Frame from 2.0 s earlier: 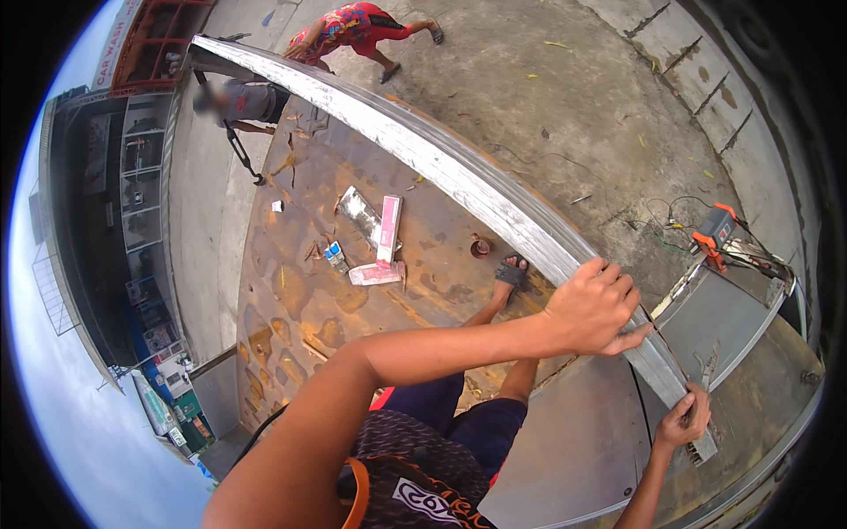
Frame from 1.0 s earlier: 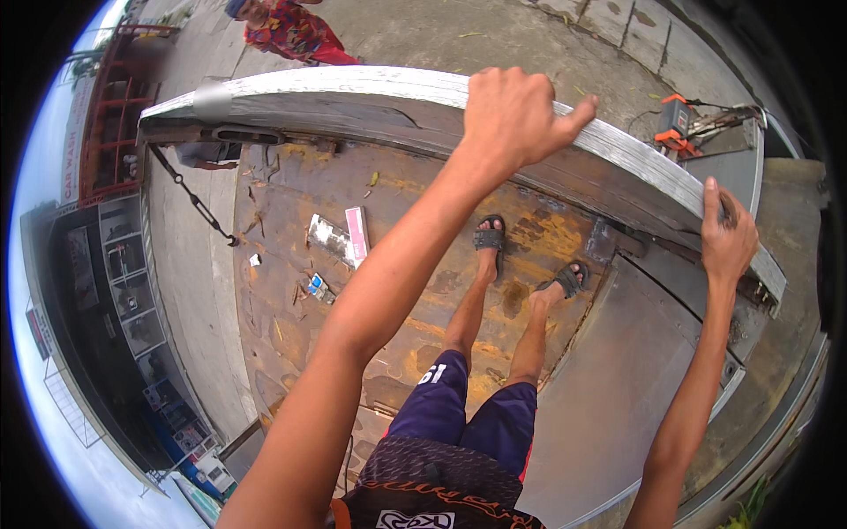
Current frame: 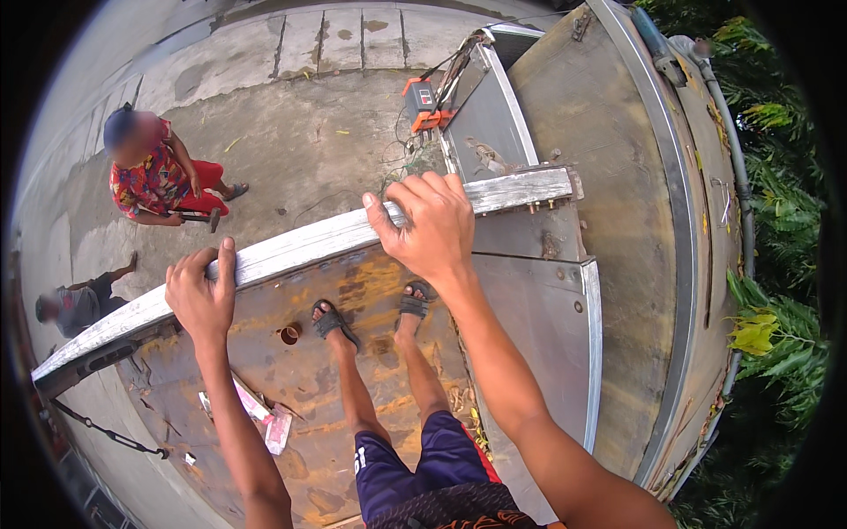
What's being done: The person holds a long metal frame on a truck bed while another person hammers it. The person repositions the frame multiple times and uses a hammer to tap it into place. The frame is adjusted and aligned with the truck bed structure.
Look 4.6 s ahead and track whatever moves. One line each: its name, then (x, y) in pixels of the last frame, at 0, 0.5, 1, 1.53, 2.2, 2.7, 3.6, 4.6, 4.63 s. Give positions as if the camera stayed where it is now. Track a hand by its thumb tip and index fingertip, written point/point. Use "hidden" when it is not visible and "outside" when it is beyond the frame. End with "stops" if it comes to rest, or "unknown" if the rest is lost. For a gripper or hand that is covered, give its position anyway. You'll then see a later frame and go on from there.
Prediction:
long silver metal side panel: (291, 258) (248, 272) (271, 262) (285, 257) (302, 252) (308, 253) (309, 256) (337, 236) (336, 232)
left hand: (225, 242)/(214, 258) (234, 240)/(222, 260) (229, 243)/(219, 261) (229, 244)/(219, 262) (224, 246)/(214, 262) (223, 249)/(213, 264) (217, 260)/(212, 272) (201, 289)/(198, 294) (202, 288)/(199, 294)
right hand: (368, 201)/(393, 203) (369, 197)/(397, 201) (348, 265)/(336, 227) (629, 222)/(635, 229) (566, 281)/(598, 252) (565, 280)/(593, 255) (564, 287)/(591, 261) (399, 220)/(418, 224) (400, 220)/(418, 223)

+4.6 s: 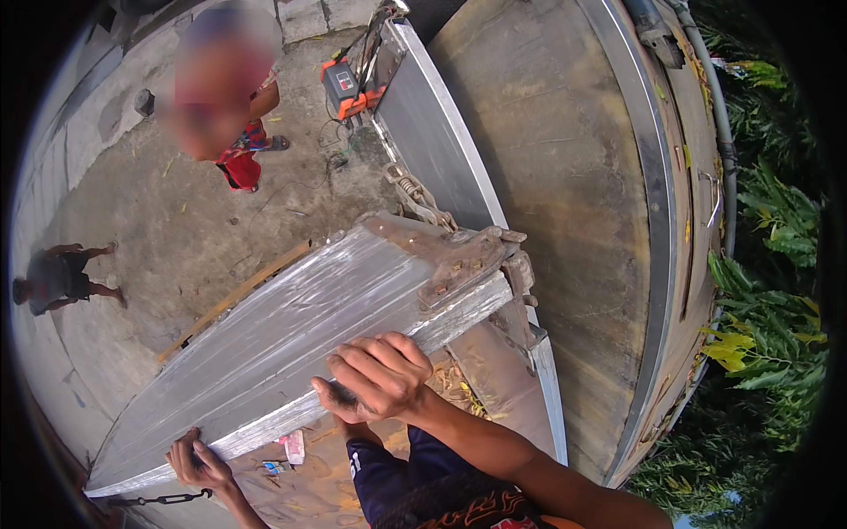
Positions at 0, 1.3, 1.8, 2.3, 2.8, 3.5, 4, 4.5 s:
long silver metal side panel: (271, 364) (264, 396) (262, 399) (261, 382) (264, 377) (257, 377) (257, 372) (250, 371)
left hand: (193, 439)/(191, 432) (183, 422)/(183, 421) stops
right hand: (320, 377)/(340, 365) (320, 352)/(341, 347) (319, 352)/(340, 348) (222, 445)/(218, 415) (220, 441)/(220, 411) (227, 442)/(222, 411) (282, 379)/(325, 372) (281, 372)/(322, 374)

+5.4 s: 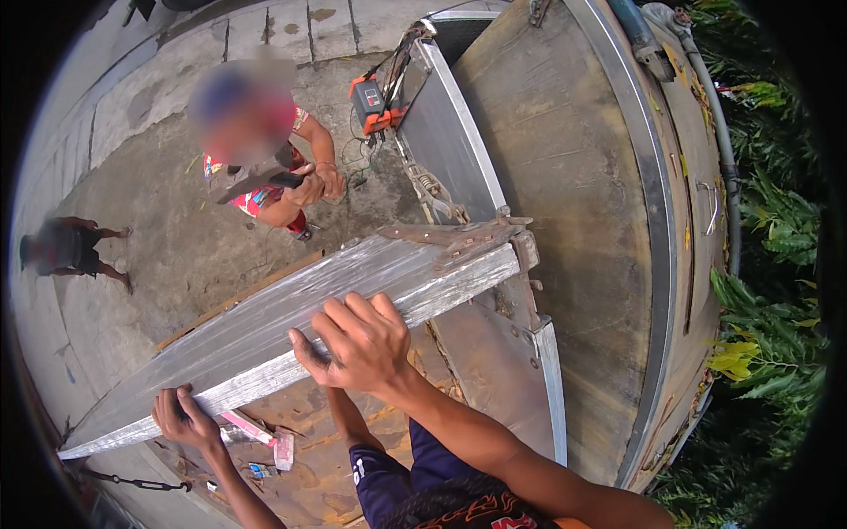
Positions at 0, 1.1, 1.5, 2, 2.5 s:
right hand: (298, 328)/(330, 335) (218, 385)/(243, 373) stops

